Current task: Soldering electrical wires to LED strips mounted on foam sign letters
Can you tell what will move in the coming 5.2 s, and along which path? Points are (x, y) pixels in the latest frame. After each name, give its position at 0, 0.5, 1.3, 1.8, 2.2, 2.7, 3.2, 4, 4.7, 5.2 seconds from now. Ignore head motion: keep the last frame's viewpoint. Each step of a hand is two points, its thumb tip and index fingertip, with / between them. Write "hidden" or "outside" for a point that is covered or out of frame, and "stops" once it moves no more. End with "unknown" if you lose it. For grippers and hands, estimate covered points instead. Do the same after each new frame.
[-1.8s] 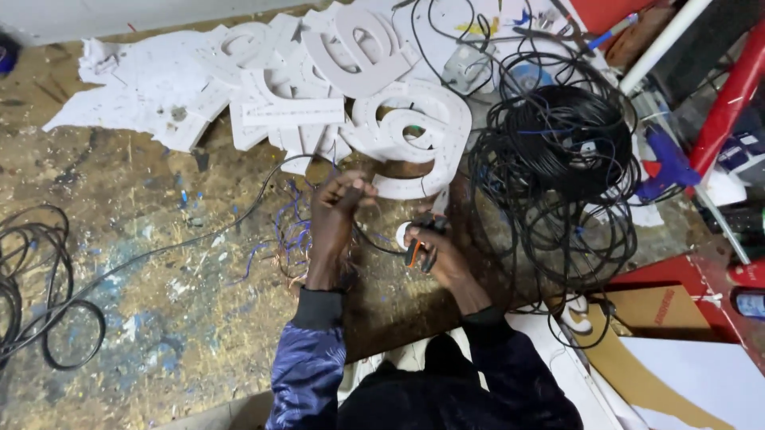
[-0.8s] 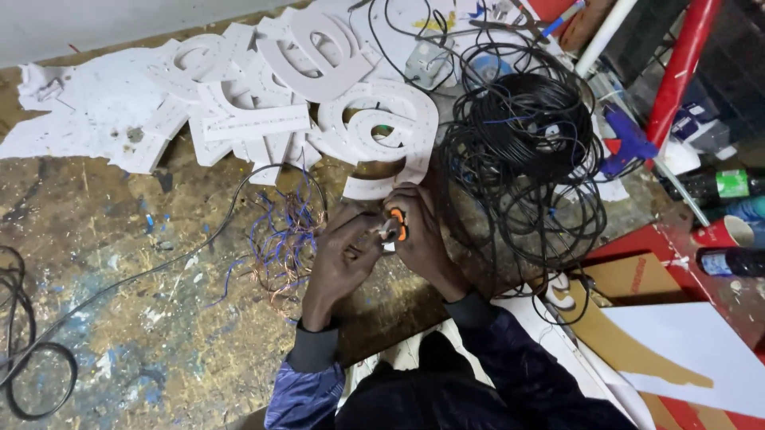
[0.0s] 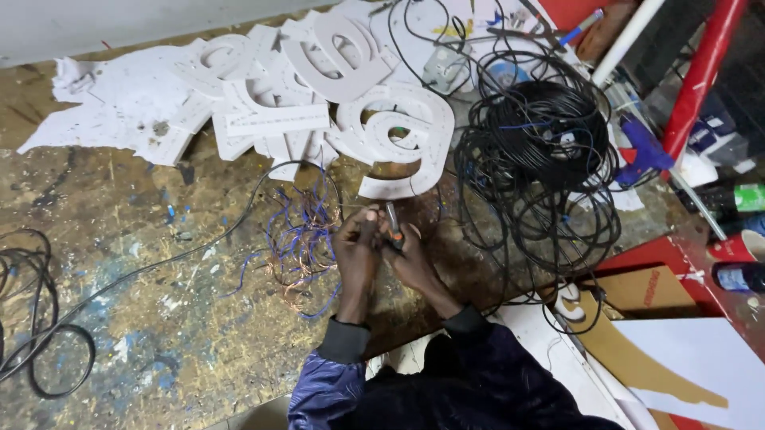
orange and black pliers: (394, 227) (390, 232) (411, 216) (401, 209) (410, 207) (420, 225) (420, 236) (393, 224) (445, 212) (468, 211)
left hand: (372, 213)/(379, 210) (343, 219)/(359, 213) (364, 208)/(370, 220) (379, 213)/(381, 228) (391, 215)/(384, 235) (412, 221)/(419, 209) (400, 189)/(404, 191) (352, 208)/(355, 206) (320, 193)/(318, 196) (411, 211)/(421, 199)
right hand: (382, 247)/(381, 232) (381, 237)/(381, 235) (402, 235)/(414, 194) (393, 231)/(404, 184) (395, 220)/(405, 189) (398, 229)/(400, 224) (406, 239)/(407, 223) (384, 234)/(373, 227) (429, 208)/(425, 192) (460, 205)/(456, 203)

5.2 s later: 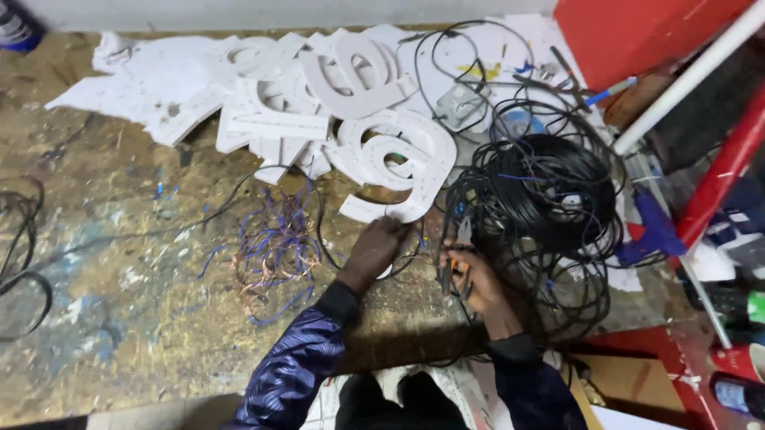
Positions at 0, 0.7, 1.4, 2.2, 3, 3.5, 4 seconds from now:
orange and black pliers: (457, 257) (417, 253) (403, 247) (412, 256) (401, 243) (409, 247) (394, 255)
long black cable with stripped end: (224, 208) (218, 222) (223, 221) (220, 220) (214, 223) (224, 218) (222, 218)
left hand: (401, 244)/(413, 234) (385, 237)/(387, 234) (382, 243)/(388, 235) (398, 260)/(403, 258) (384, 242)/(369, 239) (387, 221)/(395, 233) (376, 226)/(383, 241)
right hand: (449, 249)/(447, 246) (396, 260)/(403, 253) (382, 255)/(389, 235) (402, 245)/(413, 236) (389, 241)/(398, 229) (387, 272)/(389, 248) (386, 261)/(378, 243)

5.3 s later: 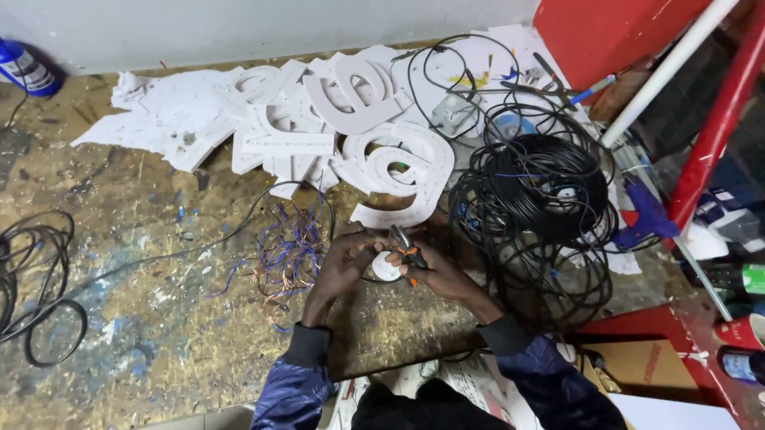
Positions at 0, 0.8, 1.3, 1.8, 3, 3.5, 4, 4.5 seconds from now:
orange and black pliers: (406, 253) (411, 254) (411, 256) (407, 260) (416, 263) (456, 256) (461, 267) (442, 253)
left hand: (380, 244)/(388, 242) (386, 255)/(393, 250) (391, 255)/(394, 253) (393, 242)/(396, 241) (295, 234)/(276, 231) (416, 259)/(424, 248) (411, 253)/(410, 252) (412, 264)/(409, 263)
right hand: (393, 268)/(389, 258) (404, 269)/(396, 265) (397, 272)/(395, 261) (388, 273)/(390, 256) (406, 253)/(409, 251) (451, 259)/(446, 238) (456, 255)/(453, 249) (420, 254)/(431, 236)

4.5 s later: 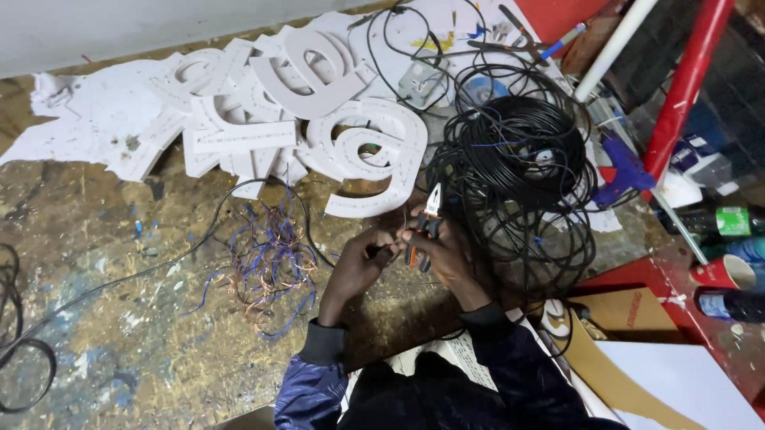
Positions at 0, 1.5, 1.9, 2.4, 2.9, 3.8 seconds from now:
orange and black pliers: (426, 229) (411, 238) (390, 240) (389, 241) (388, 253) (409, 238)
left hand: (396, 246)/(393, 245) (369, 239)/(375, 239) (369, 238)/(374, 234) (376, 242)/(377, 243) (377, 260)/(379, 253) (395, 239)/(386, 234)
right hand: (403, 233)/(413, 213) (395, 239)/(395, 222) (375, 255)/(372, 228) (379, 253)/(369, 232) (389, 249)/(379, 230) (405, 251)/(405, 223)

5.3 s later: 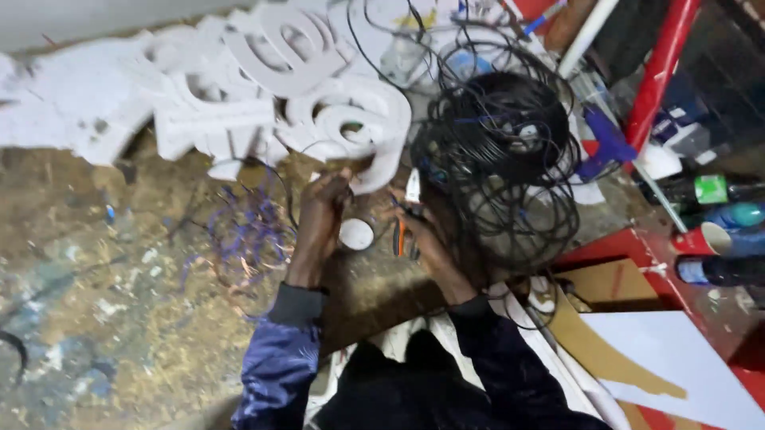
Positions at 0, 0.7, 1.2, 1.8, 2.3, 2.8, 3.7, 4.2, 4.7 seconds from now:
orange and black pliers: (409, 215) (421, 211) (374, 227) (378, 211) (393, 219) (343, 214) (395, 234) (384, 251) (458, 181)
long black cable with stripped end: (182, 225) (280, 218) (131, 254) (148, 246) (201, 211) (187, 216) (173, 220) (206, 204) (279, 112)
left hand: (345, 173)/(349, 181) (368, 237)/(365, 246) (336, 245)/(336, 256) (306, 188)/(289, 185) (349, 191)/(361, 195) (301, 191)/(321, 207) (313, 200)/(307, 194) (379, 230)/(372, 207) (406, 198)/(402, 186)
right hand: (396, 201)/(393, 206) (408, 234)/(392, 220) (375, 240)/(363, 235) (373, 225)/(366, 213) (371, 232)/(372, 217) (339, 217)/(333, 211) (386, 249)/(380, 215) (378, 262)/(372, 240) (429, 192)/(447, 168)

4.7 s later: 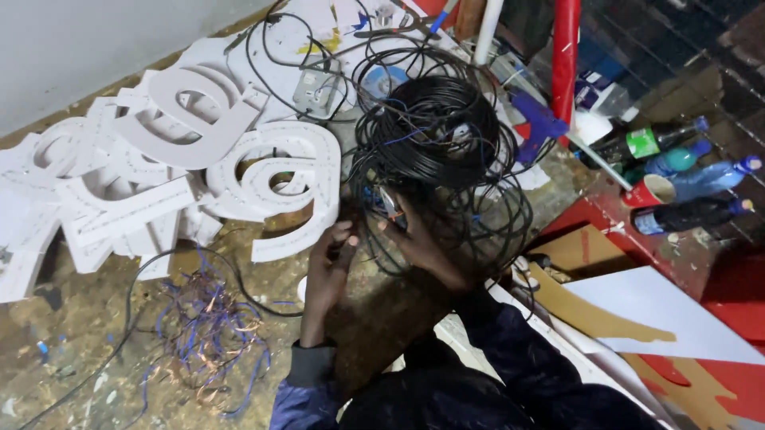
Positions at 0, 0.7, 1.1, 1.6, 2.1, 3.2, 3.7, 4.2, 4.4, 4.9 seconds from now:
orange and black pliers: (394, 210) hidden hidden hidden (418, 226) (418, 226) (418, 226) hidden hidden hidden
blue-handled soldering iron: (443, 16) (443, 16) (438, 40) (438, 29) (438, 123) (285, 250) (307, 184) (336, 166) (342, 168) (307, 151)
small solder wire spool: hidden (391, 8) (391, 8) (376, 17) (384, 140) (285, 261) (302, 206) (323, 181) (330, 180) (302, 182)
left hand: (352, 236)/(346, 221) (425, 99)/(432, 99) (381, 57)/(369, 36) (381, 24)/(363, 6) (377, 146)/(365, 123) (288, 275)/(276, 256) (302, 220)/(297, 209) (312, 192)/(303, 186) (319, 191)/(314, 188) (294, 191)/(285, 190)
right hand: (375, 220)/(387, 188) (405, 118)/(394, 111) (440, 50)/(443, 48) (415, 47)/(420, 48) (408, 143)/(390, 129) (290, 265)/(291, 238) (310, 214)/(313, 186) (328, 198)/(336, 165) (337, 192)/(342, 174) (311, 188)/(322, 178)

